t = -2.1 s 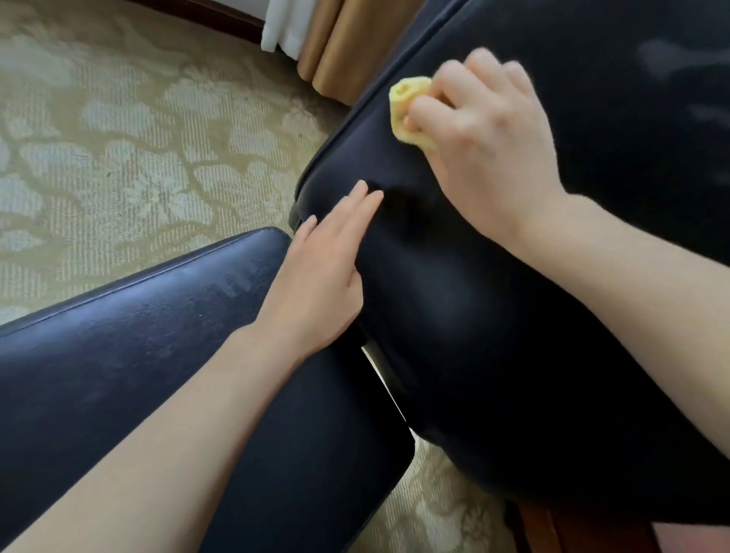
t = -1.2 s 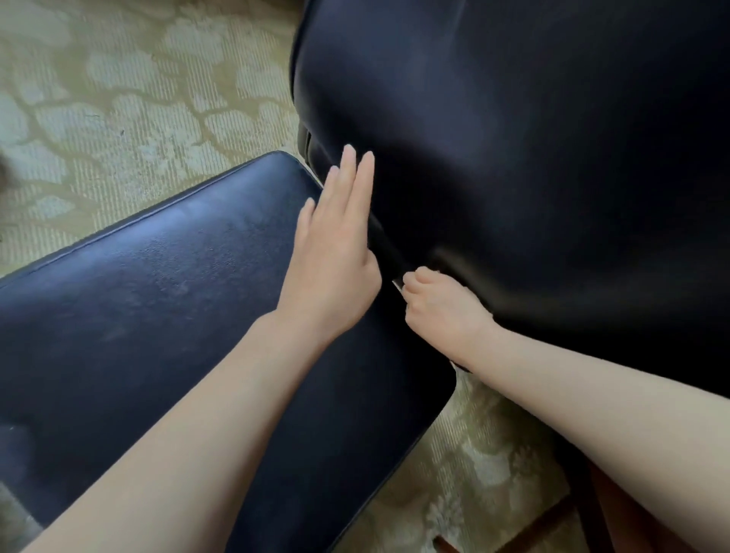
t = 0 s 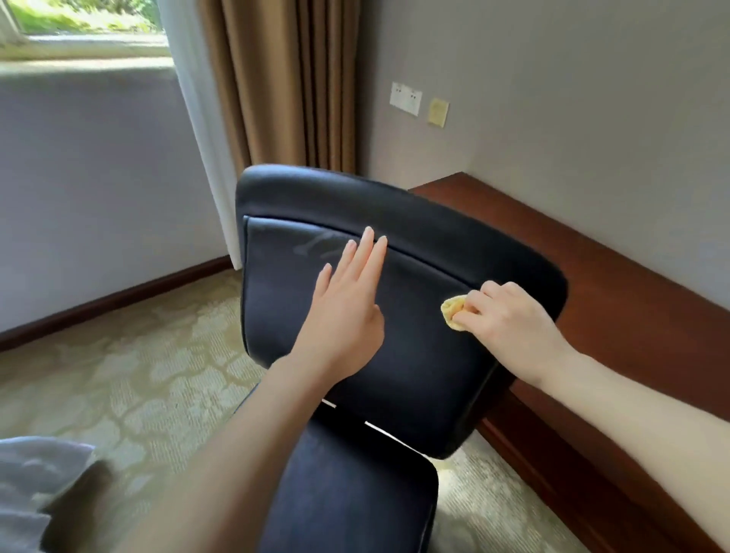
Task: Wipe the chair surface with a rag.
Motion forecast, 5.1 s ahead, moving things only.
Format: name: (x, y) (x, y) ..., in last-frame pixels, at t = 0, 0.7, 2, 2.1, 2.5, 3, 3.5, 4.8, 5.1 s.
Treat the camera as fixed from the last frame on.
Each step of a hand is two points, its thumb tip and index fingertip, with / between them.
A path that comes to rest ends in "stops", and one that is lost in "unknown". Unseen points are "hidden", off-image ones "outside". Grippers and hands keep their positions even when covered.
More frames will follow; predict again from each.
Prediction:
yellow rag: (456, 312) (568, 315) hidden hidden hidden hidden hidden hidden hidden
black leather swivel chair: (382, 382) (346, 350) (430, 547) outside outside outside outside outside outside
left hand: (364, 300)/(378, 227) (533, 294)/(535, 233) outside unknown
right hand: (495, 327)/(475, 322) (551, 269)/(544, 243) unknown

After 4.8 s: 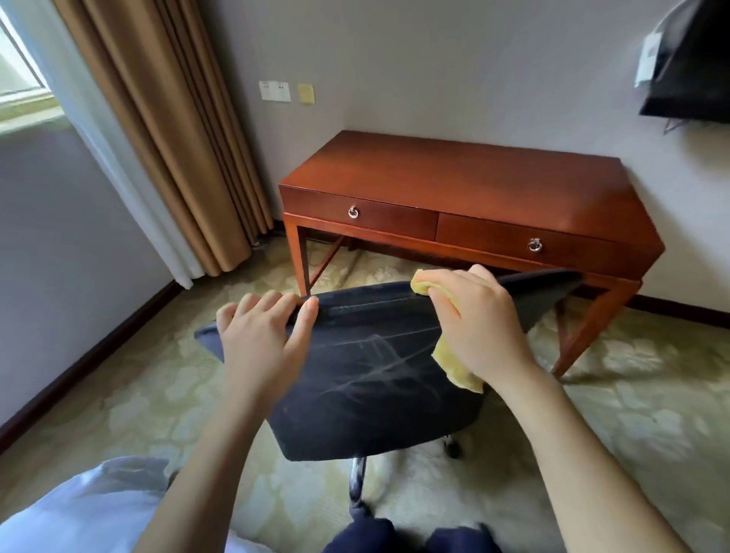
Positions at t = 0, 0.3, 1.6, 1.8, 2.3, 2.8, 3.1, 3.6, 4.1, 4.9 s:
yellow rag: (451, 336) (411, 367) (287, 345) (318, 342) (499, 328) (379, 323) (287, 330) (291, 421) (271, 408) (291, 437)
black leather swivel chair: (371, 382) (346, 394) (344, 382) (338, 384) (339, 371) (340, 371) (341, 381) (321, 410) stops
left hand: (307, 298)/(299, 322) (265, 288)/(259, 308) (229, 351)/(250, 299) (240, 333)/(248, 297) (248, 339)/(256, 296) (252, 343)/(255, 297) (238, 349)/(255, 302) (280, 406)/(298, 403) (250, 363)/(255, 376) (296, 386)/(310, 393)
right hand: (440, 280)/(421, 271) (421, 339)/(413, 311) (269, 334)/(271, 325) (284, 346)/(286, 329) (526, 322)/(532, 318) (383, 309)/(390, 302) (269, 322)/(275, 310) (299, 371)/(295, 355) (299, 375)/(284, 363) (323, 402)/(291, 386)

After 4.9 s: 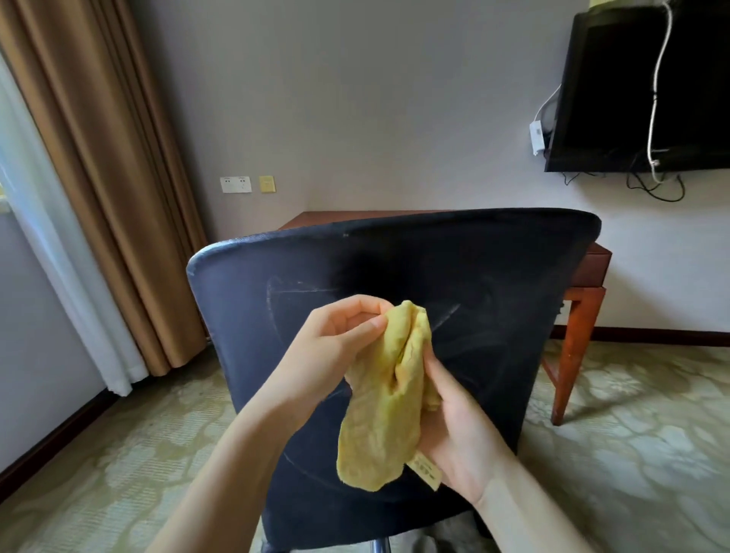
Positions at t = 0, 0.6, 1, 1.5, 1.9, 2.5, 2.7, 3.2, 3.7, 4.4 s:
yellow rag: (386, 393) (449, 316) (445, 226) (302, 255) (314, 287) (498, 275) (462, 270) (270, 328) (307, 329) (251, 356)
black leather swivel chair: (394, 393) (394, 393) (394, 393) (392, 376) (390, 373) (380, 368) (385, 368) (390, 376) (397, 376) (387, 364)
left hand: (385, 314)/(404, 319) (340, 305)/(357, 284) (302, 304)/(267, 231) (257, 320)/(242, 233) (242, 320)/(241, 226) (248, 330)/(205, 237) (252, 340)/(215, 242) (246, 350)/(208, 258) (260, 410)/(226, 344) (239, 418)/(240, 349)
right hand: (419, 334)/(367, 337) (450, 287)/(461, 270) (425, 233)/(446, 218) (297, 262)/(292, 247) (323, 283)/(301, 276) (497, 264)/(514, 255) (453, 264)/(476, 253) (262, 321)/(251, 316) (299, 325)/(293, 325) (247, 354)/(239, 353)

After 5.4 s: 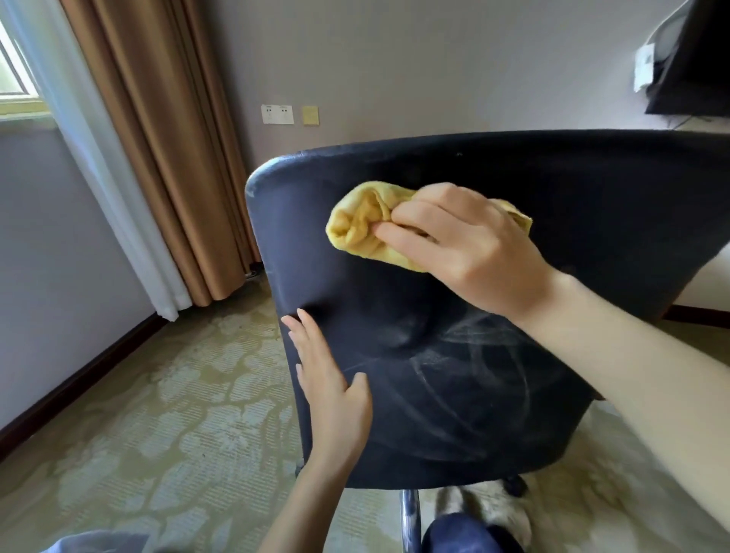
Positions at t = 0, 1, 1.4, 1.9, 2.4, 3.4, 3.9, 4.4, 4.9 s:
yellow rag: (397, 226) (484, 332) (451, 237) (408, 343) (497, 331) (437, 367) (547, 290) (492, 293) (519, 392)
black leather swivel chair: (456, 319) (464, 320) (464, 324) (452, 311) (442, 320) (440, 312) (444, 324) stops
left hand: (351, 376)/(302, 311) (390, 360)/(338, 295) (373, 361)/(334, 292) (372, 352)/(327, 291) (395, 358)/(343, 294) (411, 366)/(368, 293) (450, 351)/(399, 285) (441, 344)/(388, 279) (439, 352)/(385, 287)
right hand: (399, 214)/(385, 219) (483, 326)/(473, 331) (462, 223)/(445, 222) (405, 335)/(398, 341) (498, 332)/(485, 335) (422, 373)/(424, 377) (541, 292)/(527, 289) (490, 285)/(476, 281) (514, 403)/(508, 404)

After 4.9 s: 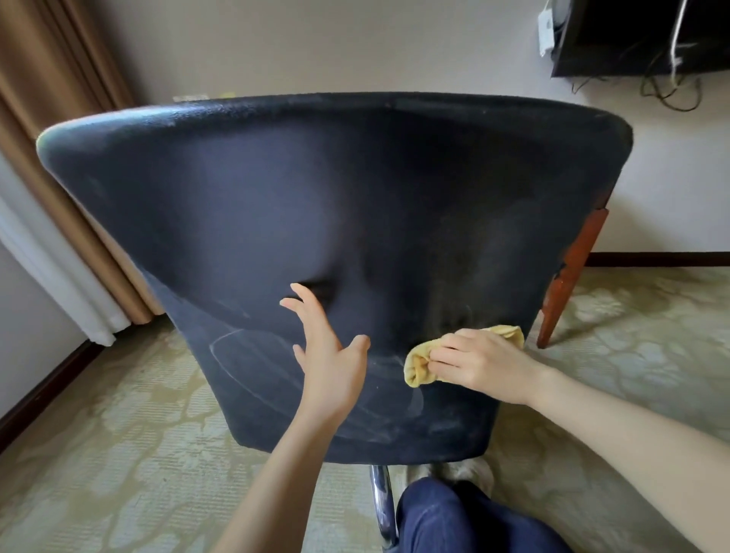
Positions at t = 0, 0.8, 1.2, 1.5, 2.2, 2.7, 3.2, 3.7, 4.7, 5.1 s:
yellow rag: (447, 355) (418, 199) (403, 333) (447, 369) (466, 143) (433, 331) (509, 288) (433, 281) (509, 224) (508, 127)
black leather swivel chair: (359, 296) (344, 302) (349, 290) (341, 297) (342, 299) (345, 292) (338, 303) (333, 305) (336, 313) (334, 316)
left hand: (360, 330)/(295, 273) (326, 328)/(276, 262) (344, 346)/(296, 269) (342, 351)/(297, 271) (342, 333)/(285, 261) (353, 328)/(297, 261) (338, 333)/(286, 265) (359, 344)/(300, 277) (374, 359)/(339, 284) (264, 298)/(207, 231)
right hand: (445, 365)/(438, 367) (418, 190)/(404, 184) (380, 338)/(384, 344) (443, 370)/(450, 382) (486, 132)/(462, 128) (427, 333)/(418, 332) (506, 293)/(492, 285) (443, 273)/(430, 269) (522, 220)/(509, 203) (515, 132)/(511, 109)

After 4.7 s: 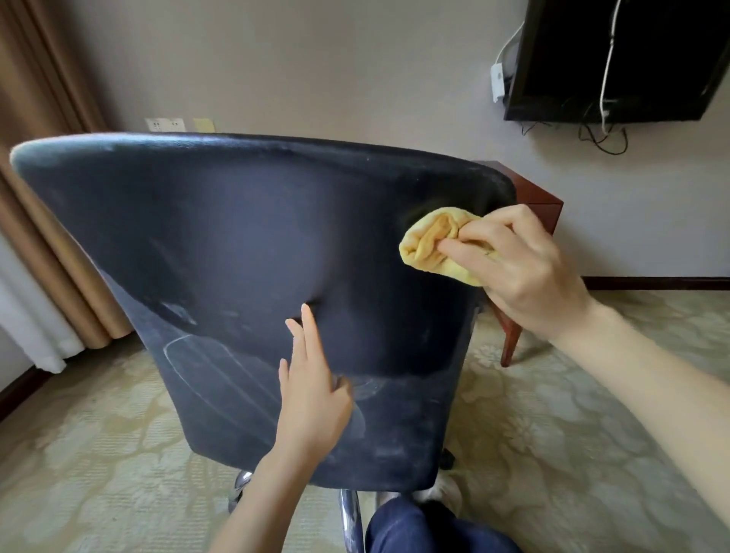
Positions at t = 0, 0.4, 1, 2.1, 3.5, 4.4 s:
yellow rag: (451, 245) (441, 167) (508, 172) (251, 355) (215, 376) (270, 277)
black leather swivel chair: (302, 325) (300, 327) (300, 329) (341, 320) (323, 294) (330, 291)
left hand: (338, 369)/(305, 298) (233, 311)/(181, 247) (95, 234)/(76, 147) (209, 374)/(138, 311) (183, 425)/(168, 358) (235, 417)/(173, 362)
right hand: (460, 242)/(450, 228) (446, 172)/(444, 153) (508, 151)/(526, 133) (245, 353)/(246, 363) (219, 380)/(195, 380) (280, 267)/(259, 268)

